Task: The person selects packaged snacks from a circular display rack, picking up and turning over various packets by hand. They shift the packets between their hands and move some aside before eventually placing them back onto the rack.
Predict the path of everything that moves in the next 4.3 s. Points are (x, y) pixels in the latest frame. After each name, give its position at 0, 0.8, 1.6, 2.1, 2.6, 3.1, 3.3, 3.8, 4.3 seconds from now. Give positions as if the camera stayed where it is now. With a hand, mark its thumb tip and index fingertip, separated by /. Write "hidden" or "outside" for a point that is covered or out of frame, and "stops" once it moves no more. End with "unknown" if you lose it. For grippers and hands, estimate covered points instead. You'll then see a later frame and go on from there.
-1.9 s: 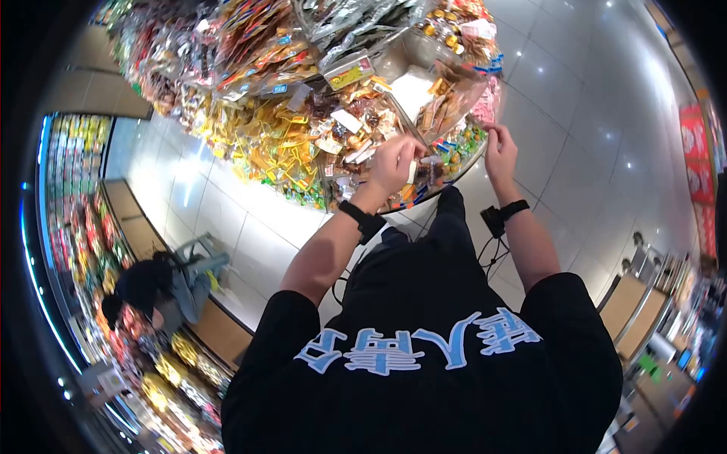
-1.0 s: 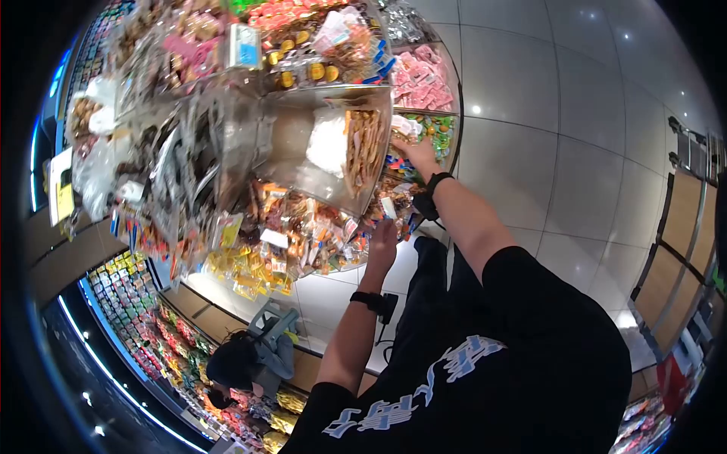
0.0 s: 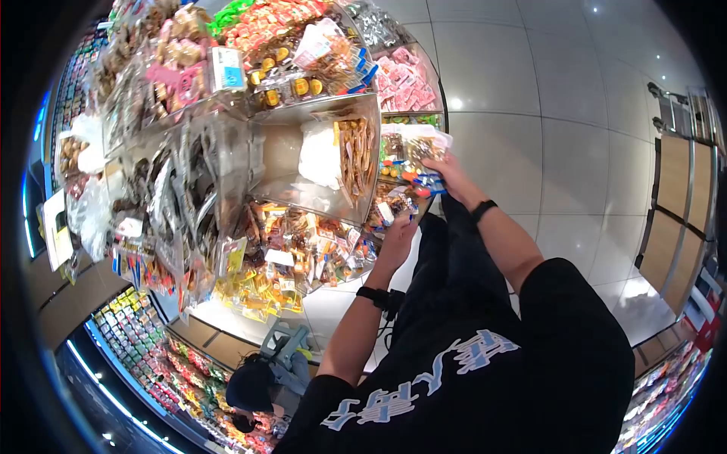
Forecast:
bunch of clear brown snack packets: (418, 153) (296, 176) (327, 161) (313, 161) (321, 157) (327, 157) (326, 153) (341, 161) (328, 147)
left hand: (414, 224)/(413, 217) (313, 210)/(287, 181) (333, 173)/(314, 178) (340, 172)/(327, 177) (353, 168)/(324, 180) (353, 173)/(321, 177) (351, 172)/(320, 179) (359, 169)/(326, 185) (359, 157)/(332, 154)
right hand: (424, 161)/(423, 151) (325, 200)/(293, 158) (324, 158)/(312, 157) (310, 174)/(316, 159) (321, 167)/(317, 155) (330, 166)/(329, 152) (340, 147)/(333, 156) (339, 157)/(345, 146) (292, 133)/(310, 132)

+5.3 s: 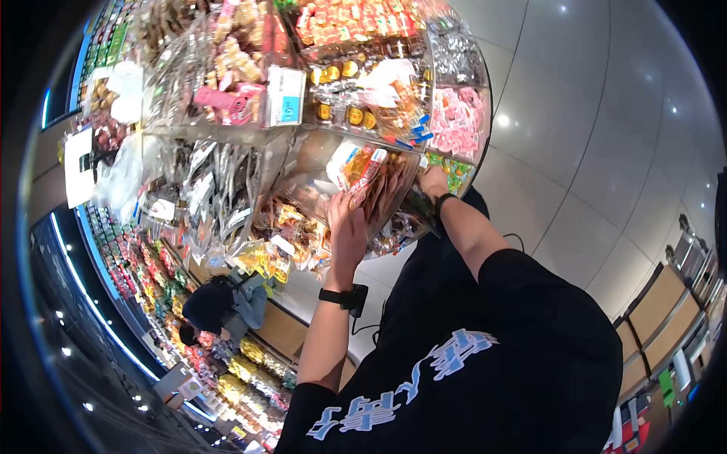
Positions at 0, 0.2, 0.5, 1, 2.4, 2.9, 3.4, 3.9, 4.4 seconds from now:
bunch of clear brown snack packets: (361, 168) (357, 174) (349, 192) (344, 192) hidden hidden hidden hidden hidden
clear brown snack packet: (424, 166) (423, 182) (406, 207) (346, 184) (314, 195) (334, 181) (338, 193) (331, 191) (325, 217)
left hand: (361, 212)/(351, 193) (355, 207)/(342, 190) (327, 209)/(321, 196) (337, 206)/(333, 194) (332, 238)/(334, 233) (333, 232)/(314, 219) (350, 220)/(324, 209) (350, 212)/(309, 202) (342, 259)/(313, 234)
right hand: (417, 173)/(425, 174) (422, 189)/(425, 181) (422, 212)/(415, 206) (368, 185)/(350, 174) (331, 197)/(307, 184) (333, 181)/(327, 181) (332, 188)/(341, 176) (310, 183)/(332, 163) (321, 194)/(323, 173)

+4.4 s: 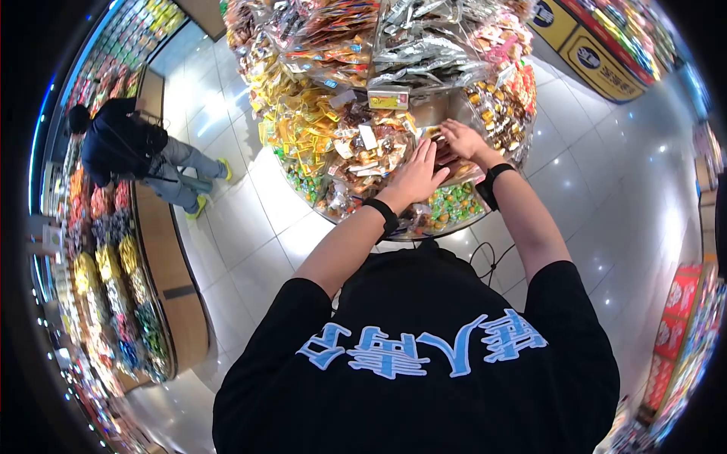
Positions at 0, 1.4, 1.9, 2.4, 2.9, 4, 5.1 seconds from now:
stack of red-labelled snack packets: hidden hidden hidden hidden hidden (413, 227) (503, 193)
left hand: (446, 171)/(431, 142) (351, 207)/(349, 204) (336, 207)/(337, 204) (328, 211)/(327, 209) (322, 216)/(324, 211) (357, 227)/(358, 224) (499, 209)/(502, 202)
right hand: (443, 131)/(443, 124) (381, 206)/(395, 212) (380, 187)/(386, 185) (380, 188)/(386, 185) (381, 187)/(385, 184) (406, 224)/(416, 226) (501, 215)/(519, 193)

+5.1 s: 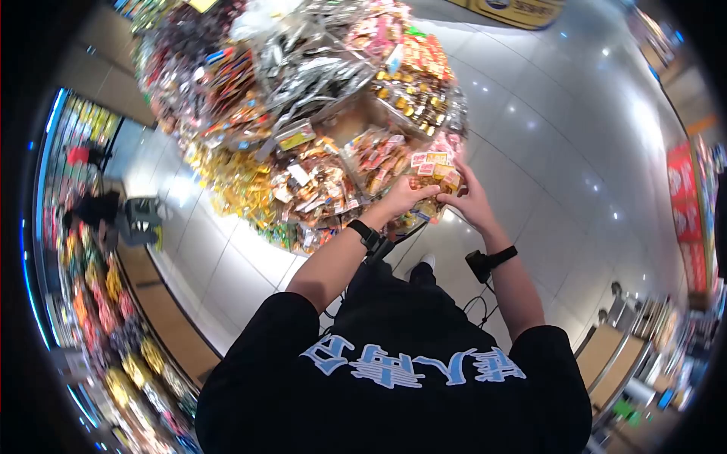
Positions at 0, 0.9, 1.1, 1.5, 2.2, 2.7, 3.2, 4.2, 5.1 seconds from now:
stack of red-labelled snack packets: (435, 173) (366, 117) (368, 127) (371, 139) (366, 137) (366, 137) (366, 137) hidden hidden
left hand: (437, 189)/(440, 180) (355, 118)/(355, 118) (354, 130)/(353, 125) (367, 147)/(357, 136) (333, 174)/(336, 171) (315, 231)/(323, 230) (348, 257)/(347, 252) (358, 223)/(355, 222) (357, 229)/(361, 234)
right hand: (440, 194)/(451, 165) (389, 113)/(387, 108) (389, 118)/(386, 113) (387, 137)/(371, 124) (406, 122)/(395, 112) (410, 219)/(403, 208) (395, 247)/(403, 238) (357, 225)/(364, 222) (354, 239)/(350, 231)

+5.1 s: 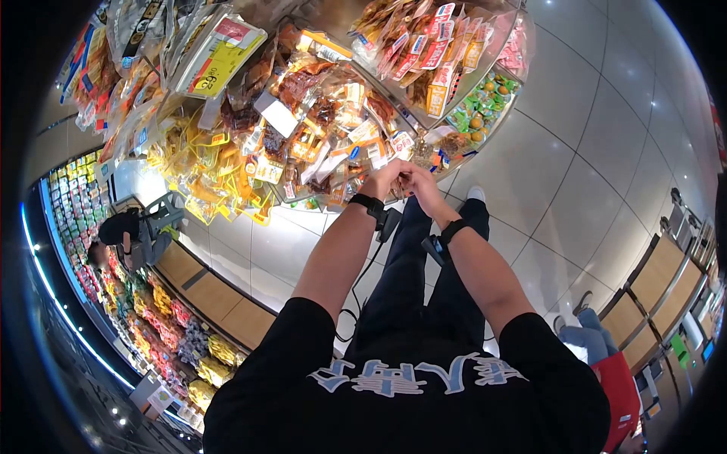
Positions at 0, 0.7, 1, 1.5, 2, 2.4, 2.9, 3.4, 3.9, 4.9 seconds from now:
blue-edged clear snack packets: hidden (426, 158) (426, 158) (414, 177) (415, 190) (438, 197) (451, 182) (514, 196) (496, 33) outside
orange-edged clear snack packets: hidden (405, 182) (401, 183) (383, 185) (380, 185) (381, 195) (394, 208) (482, 239) (461, 97) outside
left hand: (407, 163)/(415, 169) (393, 174)/(389, 167) (391, 174)/(388, 172) (381, 181)/(379, 176) (379, 178)/(376, 176) (375, 185)/(373, 178) (385, 206)/(387, 196) (478, 230)/(479, 208) (497, 113)/(463, 66) (405, 12)/outside
right hand: (407, 178)/(396, 169) (451, 152)/(463, 140) (452, 151)/(458, 148) (416, 183)/(424, 176) (415, 192)/(419, 184) (440, 202)/(442, 192) (463, 184)/(458, 177) (535, 205)/(522, 189) (527, 79)/(504, 5) outside

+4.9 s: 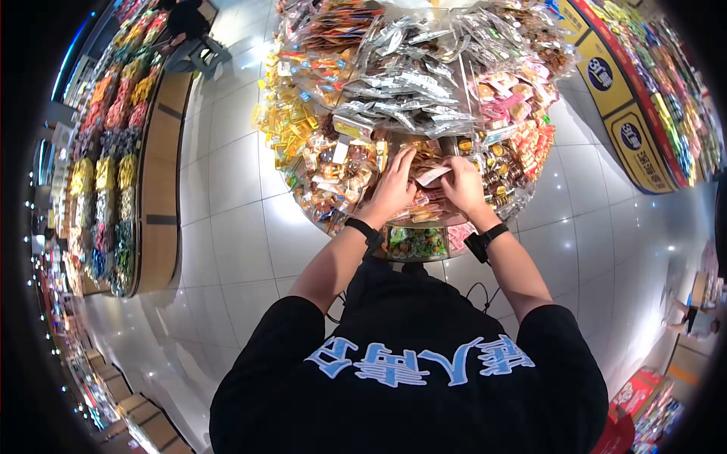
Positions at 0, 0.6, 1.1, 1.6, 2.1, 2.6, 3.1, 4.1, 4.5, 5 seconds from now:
blue-edged clear snack packets: (429, 171) (422, 162) (418, 157) (420, 159) (422, 160) (422, 160) (422, 160) hidden hidden hidden
orange-edged clear snack packets: (421, 171) (416, 164) (414, 160) (415, 161) (398, 159) hidden hidden hidden hidden hidden
orange-edged dark snack packet: hidden hidden hidden hidden hidden hidden (309, 201) (321, 204) (322, 202) (325, 198)
left hand: (414, 182)/(412, 150) (409, 186)/(408, 158) (417, 195)/(415, 160) (419, 196)/(414, 160) (388, 236)/(405, 215) (320, 261)/(326, 258) (286, 224)/(289, 221) (315, 191)/(335, 188) (311, 189)/(330, 187) (310, 185)/(322, 186)
right hand: (446, 177)/(448, 164) (439, 180)/(440, 175) (427, 194)/(428, 158) (425, 193)/(435, 162) (408, 236)/(432, 216) (372, 310)/(392, 305) (310, 266)/(325, 260) (320, 212)/(320, 211) (328, 197)/(333, 203) (327, 191)/(334, 197)

